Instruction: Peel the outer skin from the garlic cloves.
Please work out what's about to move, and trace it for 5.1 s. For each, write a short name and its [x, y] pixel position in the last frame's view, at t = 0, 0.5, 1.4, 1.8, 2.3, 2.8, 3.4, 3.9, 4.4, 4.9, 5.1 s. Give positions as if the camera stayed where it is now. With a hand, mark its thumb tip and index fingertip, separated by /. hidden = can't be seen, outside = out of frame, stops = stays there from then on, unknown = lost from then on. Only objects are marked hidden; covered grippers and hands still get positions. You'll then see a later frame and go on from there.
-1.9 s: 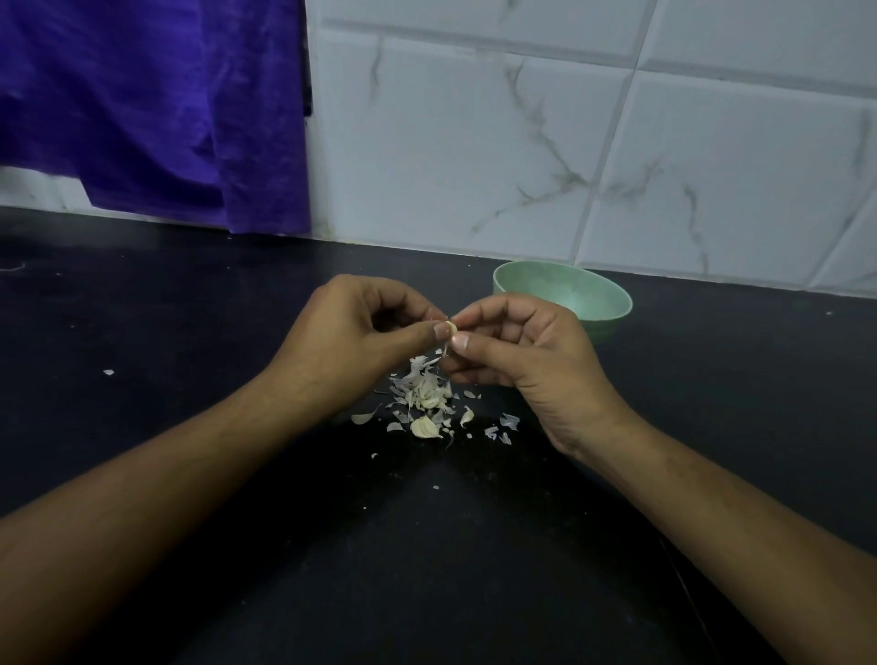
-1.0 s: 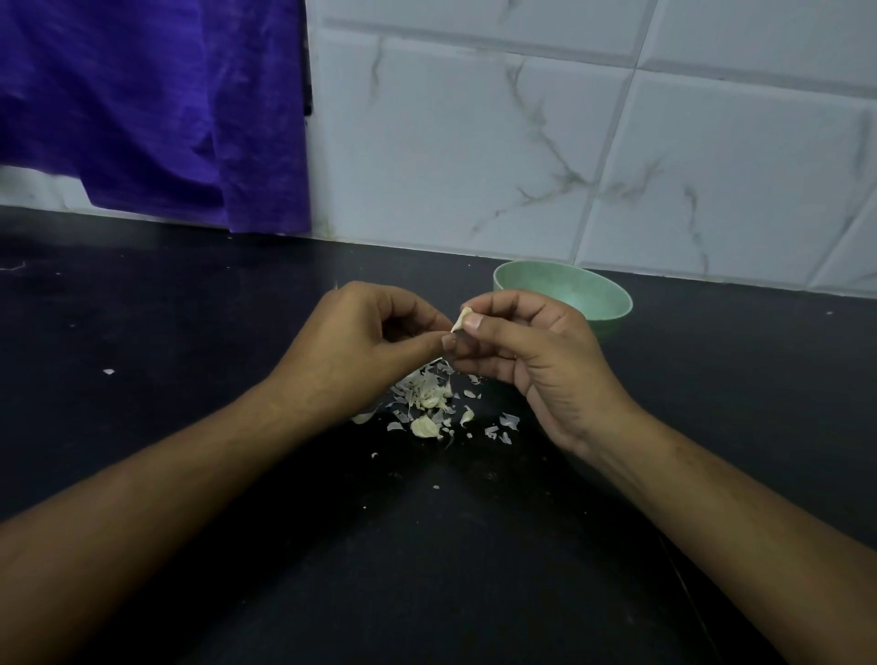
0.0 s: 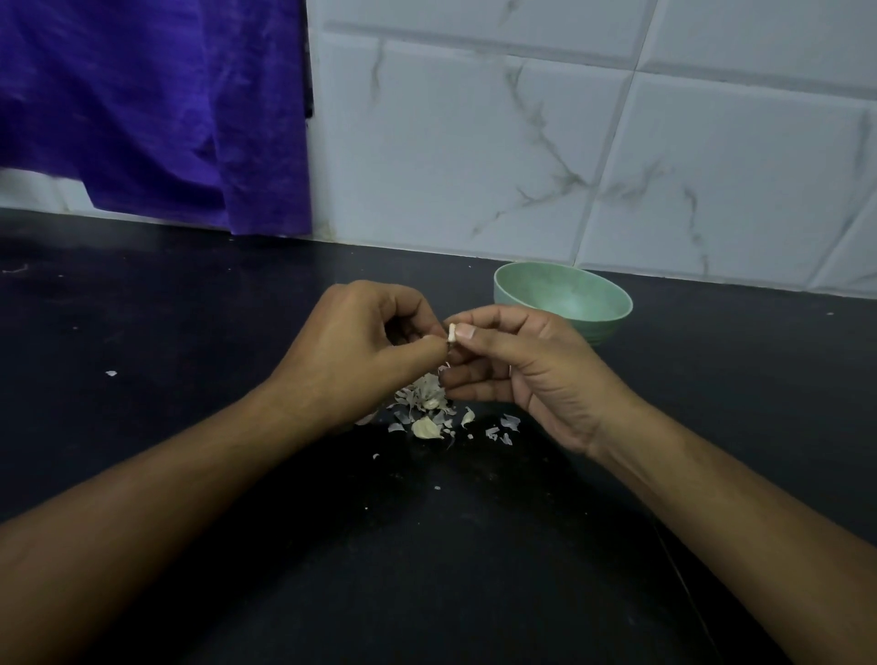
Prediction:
small white garlic clove: [452, 333] [450, 346] [472, 323] [467, 322] [471, 318] [470, 317] [469, 319] [468, 320] [468, 322] [453, 334] [451, 330]
left hand: [435, 343]/[439, 354] [441, 349]/[422, 356] [420, 327]/[422, 322] [415, 318]/[434, 307] [418, 310]/[432, 307] [431, 321]/[421, 317] [427, 320]/[423, 312] [429, 326]/[407, 307] [414, 314]/[429, 293] [451, 340]/[449, 334] [448, 337]/[444, 329]
right hand: [457, 339]/[444, 336] [455, 350]/[445, 344] [477, 328]/[473, 319] [476, 330]/[474, 321] [480, 325]/[477, 317] [479, 324]/[478, 317] [477, 325]/[477, 318] [478, 327]/[475, 320] [477, 327]/[474, 320] [458, 355]/[460, 335] [459, 346]/[461, 331]

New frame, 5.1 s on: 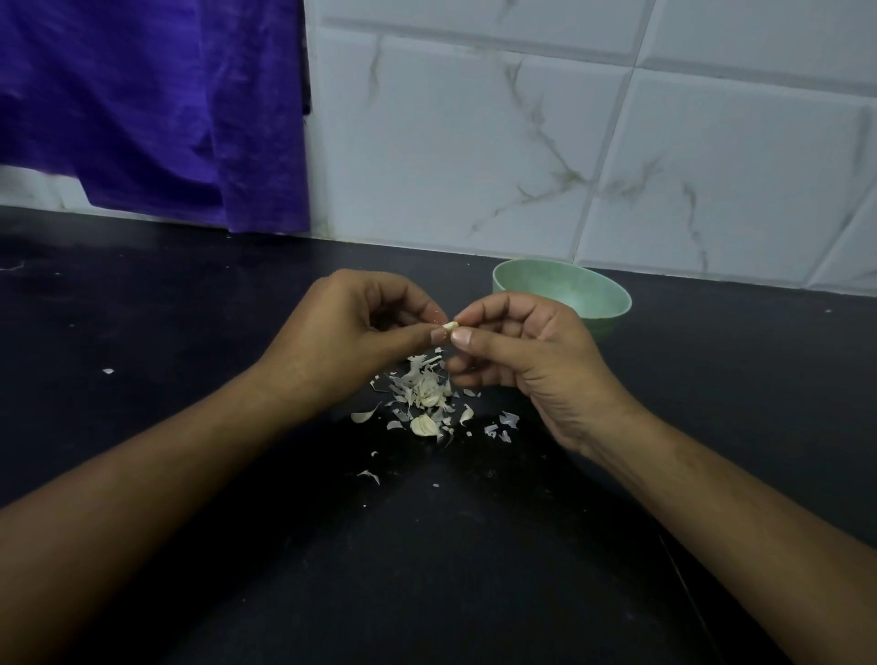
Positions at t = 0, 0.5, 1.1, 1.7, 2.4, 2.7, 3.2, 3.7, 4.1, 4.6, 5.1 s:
left hand: [446, 334]/[442, 326] [448, 334]/[440, 330] [444, 335]/[442, 319] [440, 326]/[431, 311] [438, 324]/[429, 305] [421, 313]/[424, 300] [451, 336]/[449, 334] [447, 337]/[450, 339] [444, 339]/[439, 348] [421, 317]/[425, 328] [442, 329]/[447, 327]

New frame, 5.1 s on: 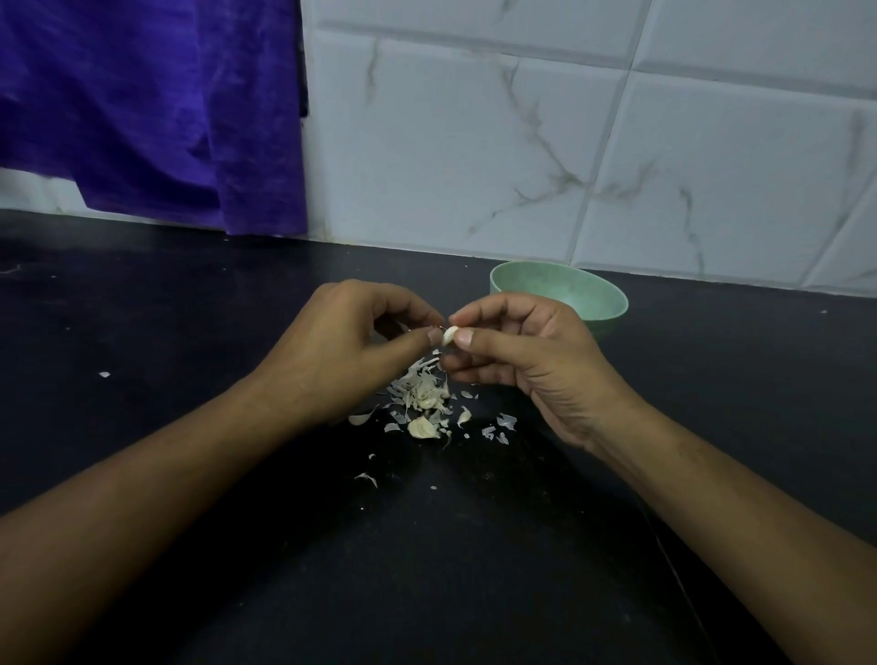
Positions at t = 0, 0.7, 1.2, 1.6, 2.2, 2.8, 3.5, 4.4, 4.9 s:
plump pale garlic clove: [422, 429] [422, 429] [422, 429] [422, 429] [422, 429] [422, 429] [419, 427] [450, 350] [481, 333]
left hand: [439, 332]/[444, 330] [430, 335]/[433, 345] [446, 339]/[440, 346] [450, 342]/[438, 356] [422, 314]/[423, 327] [436, 355]/[417, 349] [425, 335]/[421, 330] [458, 361]/[440, 366] [449, 371]/[454, 360]
right hand: [459, 342]/[455, 328] [462, 336]/[463, 324] [453, 338]/[461, 333] [451, 345]/[459, 338] [466, 331]/[462, 315] [570, 278]/[566, 279] [428, 436]/[422, 410] [453, 367]/[458, 351] [483, 343]/[468, 335]

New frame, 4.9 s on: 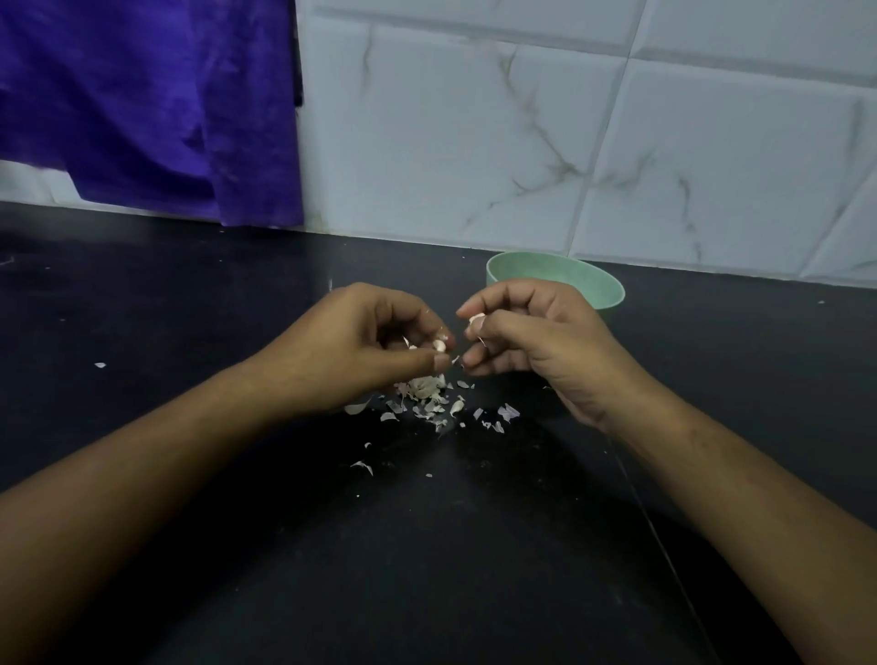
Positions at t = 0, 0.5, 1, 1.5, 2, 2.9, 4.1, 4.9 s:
plump pale garlic clove: [477, 322] [470, 334] [450, 334] [451, 328] [447, 328] [443, 324] [446, 316] [434, 320]
slender garlic clove: [440, 346] [465, 423] stops
left hand: [444, 360]/[449, 349] [443, 368]/[449, 374] [442, 333]/[432, 340] [438, 329]/[431, 336] [436, 332]/[437, 347] [441, 321]/[431, 346] [442, 320]/[439, 321] [423, 326]/[423, 343]
right hand: [479, 332]/[464, 324] [468, 350]/[462, 334] [450, 346]/[452, 333] [453, 338]/[447, 325] [458, 329]/[446, 318] [445, 336]/[443, 321] [453, 327]/[451, 315] [442, 332]/[439, 316]

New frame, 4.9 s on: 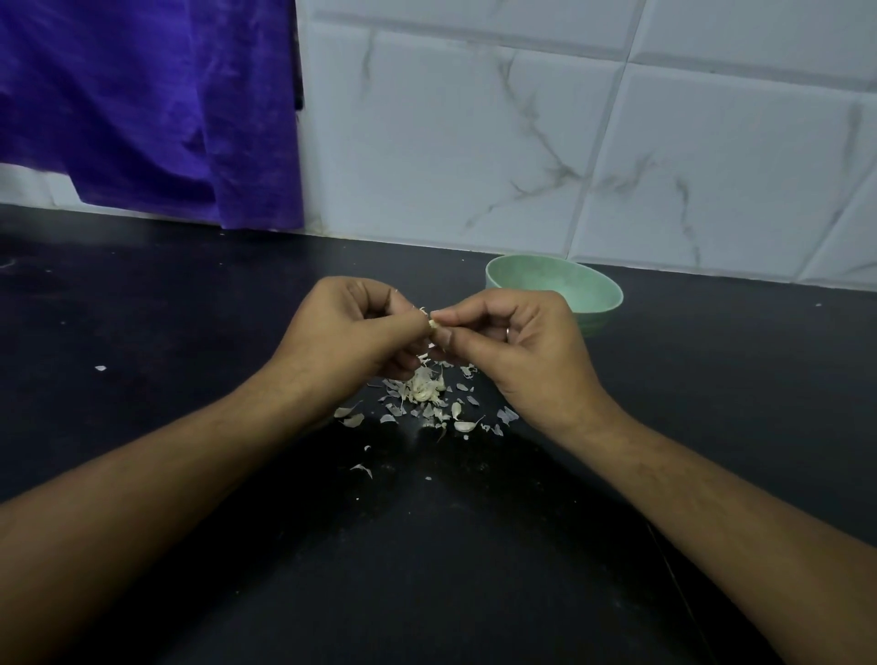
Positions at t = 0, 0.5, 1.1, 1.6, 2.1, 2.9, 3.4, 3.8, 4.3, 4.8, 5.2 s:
plump pale garlic clove: [433, 324] [442, 322] [434, 322] [442, 305] [429, 318] [467, 288] [464, 294] [447, 316] [442, 317] [442, 321] [440, 331]
left hand: [423, 329]/[422, 346] [433, 325]/[429, 341] [426, 329]/[429, 344] [432, 311]/[430, 325] [436, 333]/[433, 350] [417, 322]/[415, 339] [429, 324]/[403, 335] [451, 318]/[436, 321] [440, 321]/[433, 328] [436, 321]/[432, 334] [435, 328]/[428, 345]
right hand: [442, 335]/[438, 320] [451, 329]/[444, 317] [443, 329]/[438, 313] [446, 319]/[446, 304] [440, 328]/[430, 326] [468, 298]/[460, 287] [465, 311]/[455, 290] [453, 327]/[450, 319] stops

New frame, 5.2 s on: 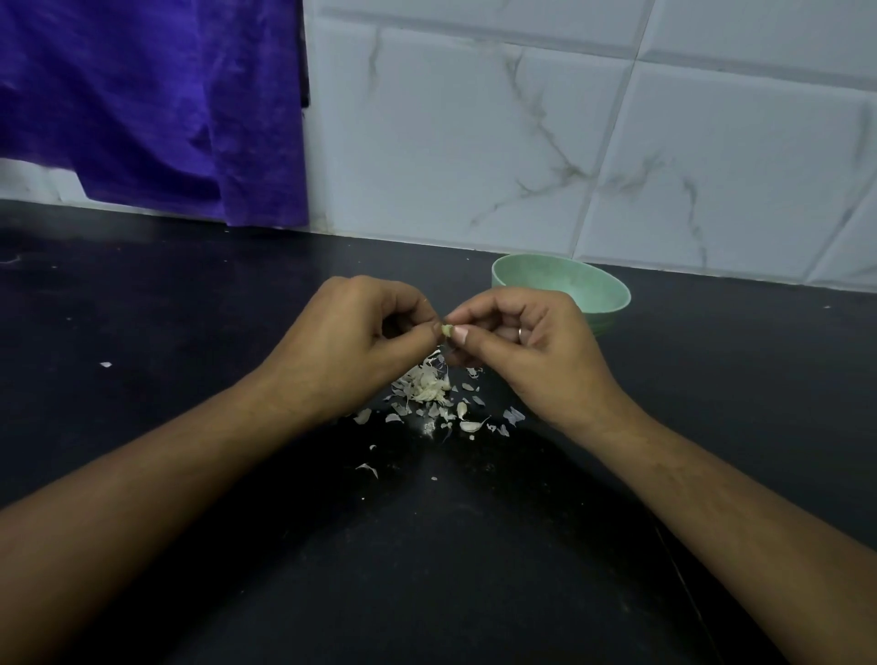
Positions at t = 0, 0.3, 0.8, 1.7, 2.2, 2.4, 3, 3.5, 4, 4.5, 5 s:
plump pale garlic clove: [447, 330] [447, 327] [454, 298] [453, 312] [451, 314] [449, 314] [453, 309] [447, 319] [450, 311] [450, 330] [444, 337]
left hand: [442, 327]/[435, 344] [440, 324]/[435, 342] [420, 317]/[423, 332] [443, 312]/[438, 320] [445, 312]/[444, 319] [445, 312]/[436, 322] [427, 312]/[430, 324] [438, 310]/[434, 326] [440, 313]/[441, 316] [453, 332]/[448, 325] [442, 335]/[434, 342]
right hand: [458, 332]/[451, 322] [450, 338]/[444, 319] [461, 311]/[446, 297] [456, 329]/[455, 315] [457, 327]/[456, 319] [454, 328]/[453, 319] [454, 322]/[444, 317] [454, 329]/[453, 322] [457, 322]/[450, 299] [457, 324]/[460, 327] [447, 347]/[448, 339]

